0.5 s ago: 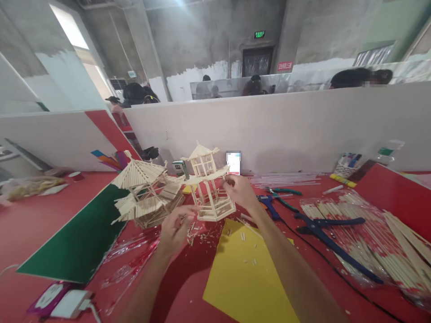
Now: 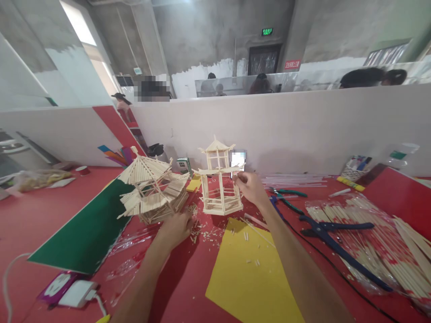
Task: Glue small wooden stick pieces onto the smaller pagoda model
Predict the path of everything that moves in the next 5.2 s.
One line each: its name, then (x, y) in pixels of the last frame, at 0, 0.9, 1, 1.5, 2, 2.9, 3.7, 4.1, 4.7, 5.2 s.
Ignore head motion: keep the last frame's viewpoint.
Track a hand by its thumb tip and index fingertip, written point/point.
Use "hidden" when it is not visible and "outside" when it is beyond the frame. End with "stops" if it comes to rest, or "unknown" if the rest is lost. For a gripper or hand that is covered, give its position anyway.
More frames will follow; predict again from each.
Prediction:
smaller wooden stick pagoda: (220, 179) (216, 182) (215, 182) (221, 179) (222, 178) (223, 179) (224, 181) (231, 179) (231, 174) (226, 178)
left hand: (194, 220)/(190, 226) (191, 211)/(196, 203) (191, 210)/(195, 205) (205, 208)/(206, 208) (193, 204)/(193, 210) (205, 208)/(206, 209) (196, 213)/(197, 215) (195, 212)/(198, 211) (203, 206)/(203, 207) (206, 206)/(206, 207)
right hand: (234, 177)/(236, 186) (232, 180)/(233, 186) (232, 180)/(233, 186) (235, 177)/(237, 184) (237, 178)/(238, 184) (238, 180)/(239, 185) (241, 179)/(240, 183) (246, 178)/(244, 179) (246, 175)/(246, 176) (242, 178)/(242, 179)

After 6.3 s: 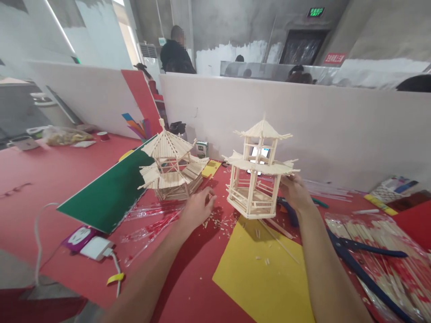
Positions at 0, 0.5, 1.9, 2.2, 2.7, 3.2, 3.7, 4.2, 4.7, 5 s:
smaller wooden stick pagoda: (258, 171) (251, 176) hidden (260, 172) (254, 164) (243, 170) (240, 172) (237, 174) stops
left hand: (215, 197)/(215, 198) (224, 192)/(224, 193) (215, 194)/(213, 198) (212, 205)/(214, 205) (212, 201)/(217, 201) (208, 199)/(210, 201) (216, 199)/(219, 193) (217, 199)/(220, 194) (218, 200)/(222, 198) (218, 200)/(221, 199)

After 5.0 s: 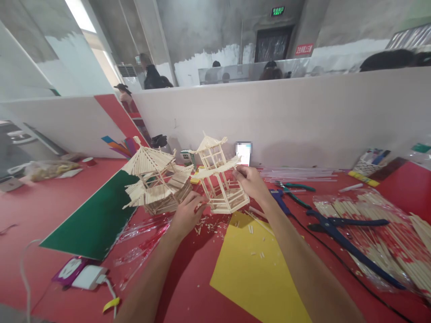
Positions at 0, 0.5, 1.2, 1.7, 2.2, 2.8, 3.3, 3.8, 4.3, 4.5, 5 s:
left hand: (205, 204)/(209, 203) (207, 206)/(208, 202) (207, 206)/(209, 203) (206, 207)/(208, 203) (204, 207)/(208, 205) (198, 205)/(204, 203) (194, 212)/(204, 206) (197, 214)/(202, 216) (222, 226)/(225, 215) (221, 230)/(226, 226) (223, 231)/(230, 221)
right hand: (233, 171)/(236, 179) (233, 171)/(236, 179) (233, 172)/(235, 179) (233, 172)/(235, 178) (234, 172)/(234, 177) (237, 175)/(238, 179) (235, 179)/(232, 180) (241, 181)/(236, 182) stops

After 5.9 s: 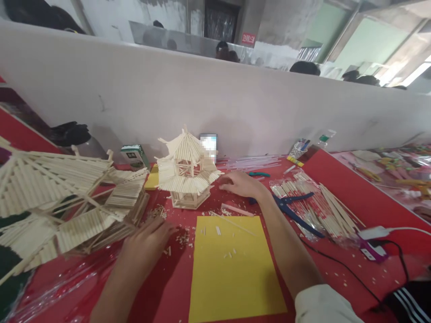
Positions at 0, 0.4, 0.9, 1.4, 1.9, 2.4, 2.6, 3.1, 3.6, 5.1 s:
left hand: (169, 233)/(172, 233) (172, 227)/(176, 225) (177, 229)/(175, 231) (166, 222)/(167, 223) (164, 214)/(172, 197) (162, 215)/(171, 198) (168, 217)/(170, 206) (171, 214)/(173, 208) stops
right hand: (222, 188)/(221, 188) (241, 216)/(240, 221) (236, 237)/(238, 239) (236, 238)/(236, 243) (224, 204)/(222, 207) (212, 195)/(210, 196) stops

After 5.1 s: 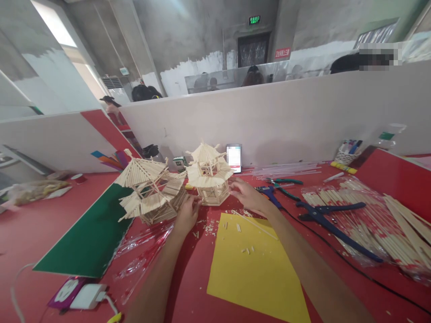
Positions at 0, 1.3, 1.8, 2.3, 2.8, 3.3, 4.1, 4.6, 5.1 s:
left hand: (200, 202)/(201, 200) (215, 215)/(216, 218) (220, 220)/(214, 222) (216, 212)/(219, 210) (213, 211)/(216, 210) (213, 210)/(215, 208) (216, 208)/(217, 208) (215, 205)/(216, 206) (226, 218)/(225, 221)
right hand: (231, 191)/(230, 194) (225, 211)/(223, 210) (227, 211)/(223, 209) (220, 208)/(219, 207) (216, 206)/(216, 206) (214, 205)/(216, 206) (217, 204)/(216, 207) (215, 204)/(214, 206) (245, 204)/(246, 204)

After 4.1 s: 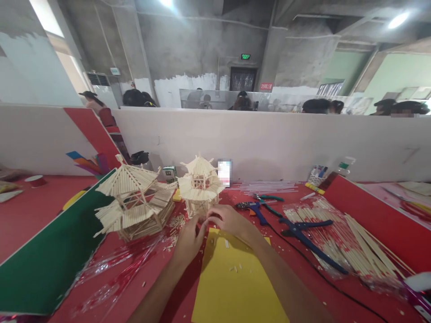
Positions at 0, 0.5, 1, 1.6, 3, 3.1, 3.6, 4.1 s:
blue hot glue gun: (253, 207) (253, 207) (253, 207) (253, 207) (246, 221) stops
small wooden stick piece: (205, 219) (205, 217) hidden hidden (215, 227) stops
left hand: (208, 223)/(208, 223) (208, 220)/(207, 221) (217, 234)/(215, 238) (215, 237)/(215, 240) (212, 228)/(214, 230) stops
right hand: (209, 219)/(207, 222) (207, 218)/(206, 221) (235, 220)/(236, 220) (262, 214)/(266, 217) (244, 225)/(253, 240) stops

